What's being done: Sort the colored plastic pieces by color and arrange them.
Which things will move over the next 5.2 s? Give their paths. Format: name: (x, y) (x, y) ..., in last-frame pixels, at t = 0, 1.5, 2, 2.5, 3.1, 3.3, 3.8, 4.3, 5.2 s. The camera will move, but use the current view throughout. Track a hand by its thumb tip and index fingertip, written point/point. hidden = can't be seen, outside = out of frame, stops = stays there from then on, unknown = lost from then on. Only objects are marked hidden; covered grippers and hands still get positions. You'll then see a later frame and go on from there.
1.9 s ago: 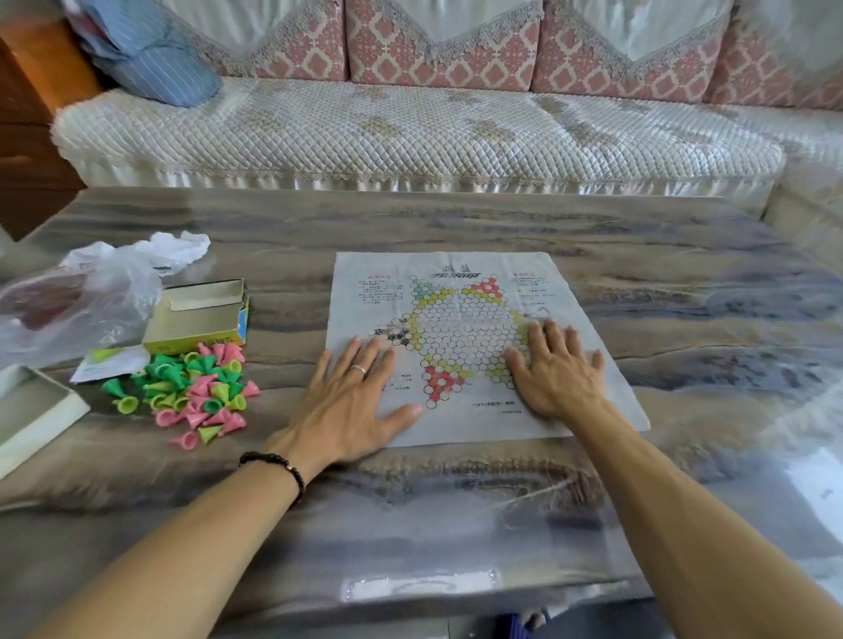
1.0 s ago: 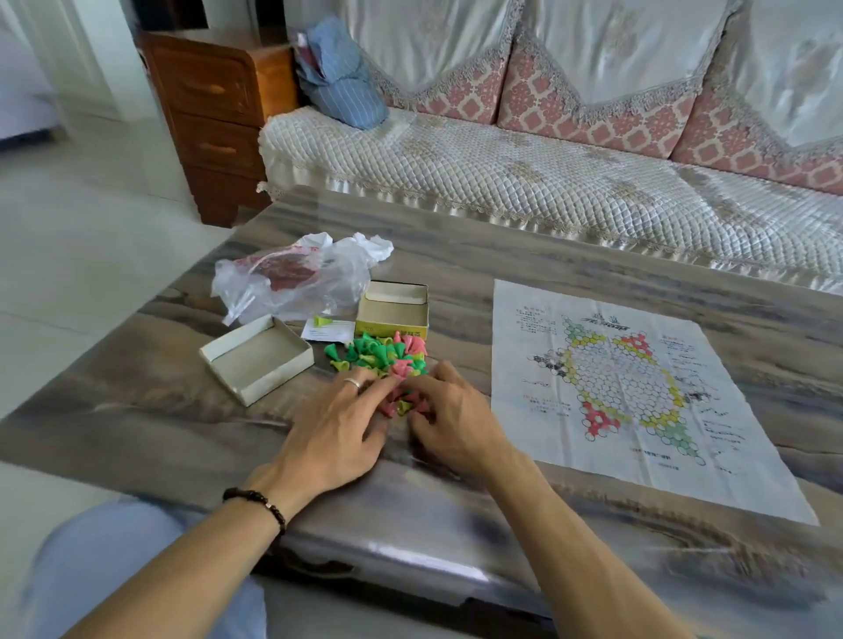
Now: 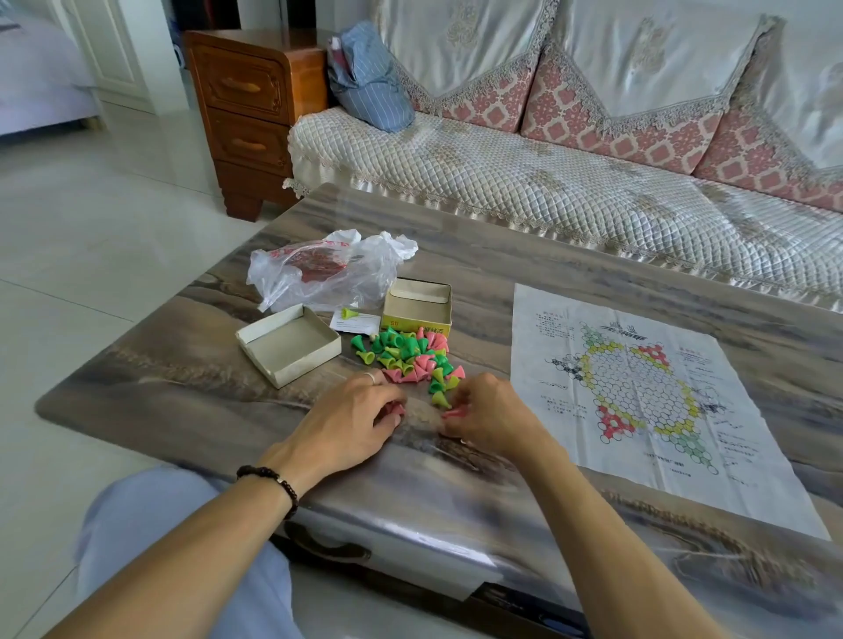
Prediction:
bunch of pink plastic cones: (394, 411) hidden (265, 385) (265, 385) (300, 404) (305, 405) (276, 397) stops
left hand: (401, 405)/(409, 396) (326, 381)/(331, 343) (397, 382)/(404, 369) (372, 376)/(379, 379) (281, 392)/(291, 383) (279, 392)/(293, 377) (363, 374)/(371, 355) (419, 366)/(427, 361) (424, 387)/(426, 374)
right hand: (445, 419)/(451, 417) (394, 378)/(390, 358) (413, 383)/(408, 370) (395, 381)/(405, 381) (313, 399)/(309, 388) (320, 402)/(314, 381) (406, 388)/(402, 368) (465, 376)/(453, 370) (435, 369)/(433, 370)

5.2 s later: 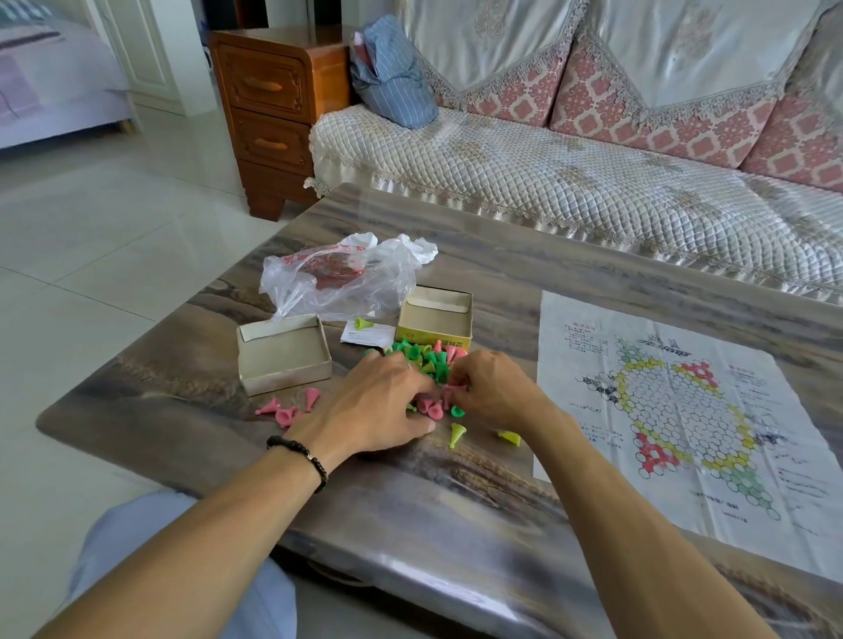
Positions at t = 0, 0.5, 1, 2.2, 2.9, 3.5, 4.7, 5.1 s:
yellow cardboard box tray: (435, 316) (435, 316) (435, 316) (435, 316) (435, 316) (446, 307) stops
left hand: (441, 410)/(443, 394) (448, 405)/(457, 398) (457, 399)/(466, 396) (268, 443)/(277, 386) (327, 383)/(332, 348) (434, 330)/(451, 327) (468, 353)/(470, 351) (459, 346)/(462, 345)
right hand: (453, 388)/(451, 389) (466, 390)/(467, 395) (490, 385)/(492, 395) (317, 436)/(327, 404) (412, 377)/(408, 368) (459, 352)/(464, 354) (485, 355)/(480, 358) (487, 357)/(487, 359)

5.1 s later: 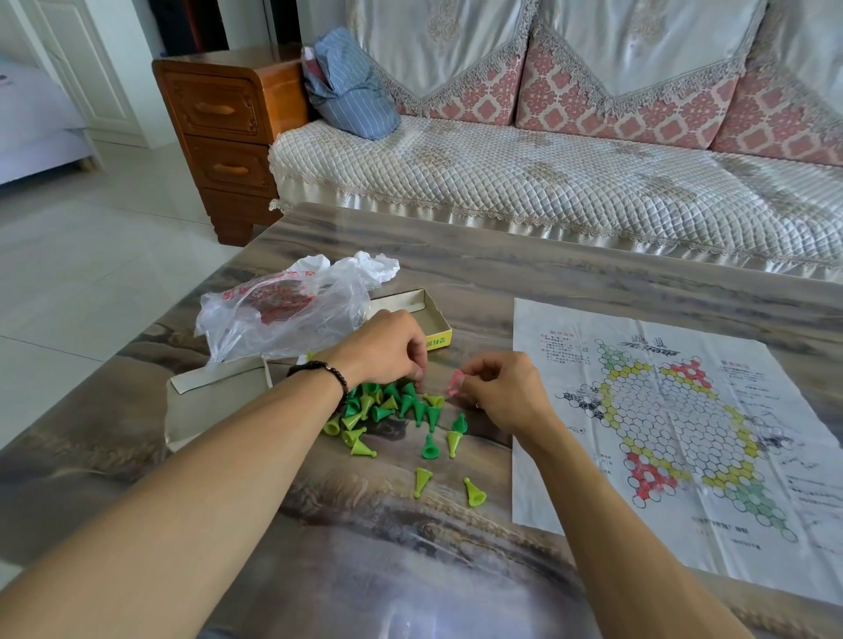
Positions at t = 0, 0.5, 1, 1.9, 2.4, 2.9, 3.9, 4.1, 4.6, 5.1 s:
bunch of pink plastic cones: (197, 497) (197, 497) (175, 517) (168, 530) (191, 489) stops
bunch of dark green plastic cones: (402, 403) (402, 403) (402, 403) (402, 403) (402, 403) (402, 403) (414, 412) (419, 413) (462, 371) (483, 359)
left hand: (423, 374)/(426, 372) (328, 390)/(328, 388) (176, 495)/(171, 495) (191, 513)/(195, 452) (293, 520)/(284, 458) (395, 406)/(414, 376) (390, 418)/(416, 386) (385, 400)/(415, 379) (451, 348)/(462, 329) (454, 340)/(475, 332)
right hand: (454, 383)/(453, 386) (378, 382)/(378, 392) (257, 463)/(256, 465) (255, 444)/(251, 458) (351, 469)/(342, 473) (461, 414)/(452, 408) (434, 409)/(431, 415) (452, 404)/(452, 414) (483, 367)/(482, 373) (483, 363)/(487, 344)

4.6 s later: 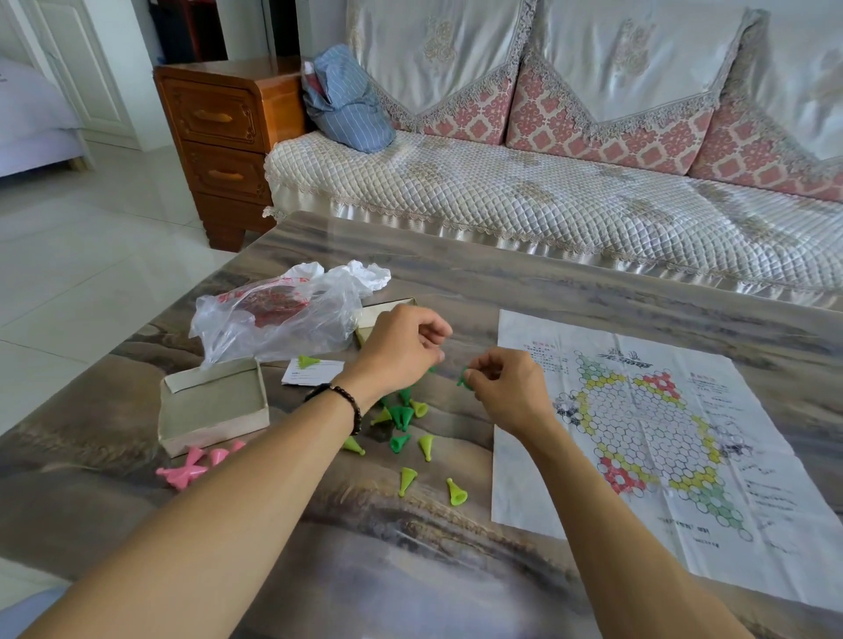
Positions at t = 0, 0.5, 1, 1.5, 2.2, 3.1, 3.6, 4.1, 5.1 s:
bunch of dark green plastic cones: (448, 375) (468, 365) (442, 365) (442, 365) (442, 365) (454, 365) stops
left hand: (438, 354)/(449, 336) (441, 347)/(461, 340) (394, 418)/(419, 394) (400, 411)/(401, 401) (408, 384)/(411, 377) (418, 357)/(433, 338) (333, 391)/(359, 381) (343, 414)/(348, 405) (331, 410)/(345, 406)
right hand: (468, 373)/(467, 379) (468, 370)/(472, 352) (422, 429)/(417, 424) (409, 414)/(408, 406) (454, 383)/(450, 393) (475, 380)/(470, 386) (390, 444)/(387, 429) (392, 404)/(387, 412) (385, 401)/(376, 410)

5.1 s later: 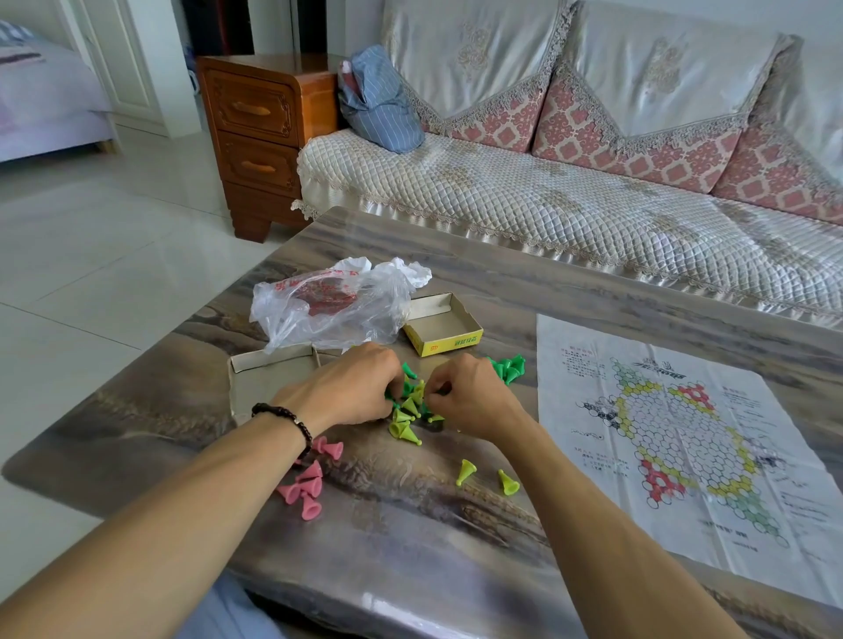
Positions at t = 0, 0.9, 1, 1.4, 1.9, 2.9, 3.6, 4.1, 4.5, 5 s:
left hand: (385, 398)/(398, 396) (493, 377)/(503, 373) (486, 379)/(503, 367) (495, 382)/(497, 352) (434, 356)/(441, 339) (364, 381)/(375, 373) (389, 373)/(400, 368) (454, 365)/(460, 358) (484, 365)/(492, 354) (470, 363)/(489, 339)
right hand: (439, 393)/(429, 402) (517, 381)/(513, 376) (516, 387)/(519, 371) (512, 384)/(523, 355) (488, 371)/(491, 360) (428, 387)/(415, 377) (430, 384)/(414, 376) (507, 367)/(495, 364) (536, 362)/(522, 356) (527, 366)/(523, 345)

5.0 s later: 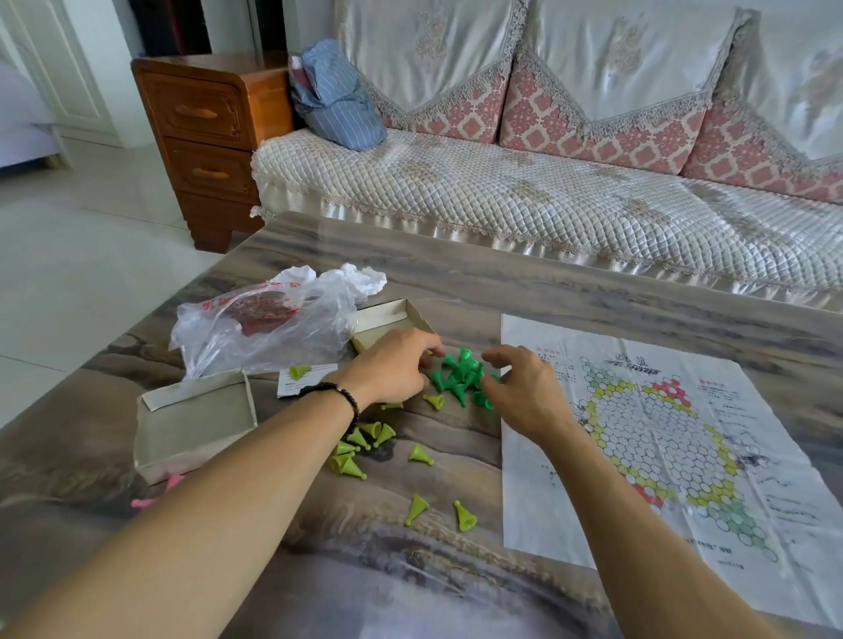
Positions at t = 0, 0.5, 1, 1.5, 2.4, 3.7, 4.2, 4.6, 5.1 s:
bunch of lime plastic cones: (361, 447) (361, 447) (361, 447) (361, 447) (361, 447) (364, 435) (370, 431) (384, 430) (381, 429)
lime plastic cone: (418, 507) (418, 507) (418, 507) (418, 507) (418, 507) (418, 507) (418, 507) (410, 505) (387, 461)
lime plastic cone: (465, 516) (465, 516) (465, 516) (465, 516) (465, 516) (465, 516) (465, 516) (421, 486) (407, 445)
left hand: (424, 377)/(445, 349) (341, 424)/(354, 406) (352, 381)/(365, 381) (439, 368)/(447, 366) (293, 370)/(319, 356) (269, 427)/(303, 433) (317, 480)/(331, 414) (395, 536)/(357, 412) (374, 492)/(350, 418)
right hand: (487, 376)/(482, 352) (382, 403)/(364, 398) (434, 402)/(423, 402) (465, 428)/(460, 421) (423, 400)/(403, 396) (416, 411)/(404, 427) (455, 422)/(465, 450) (429, 447)/(427, 477) (420, 395)/(420, 417)

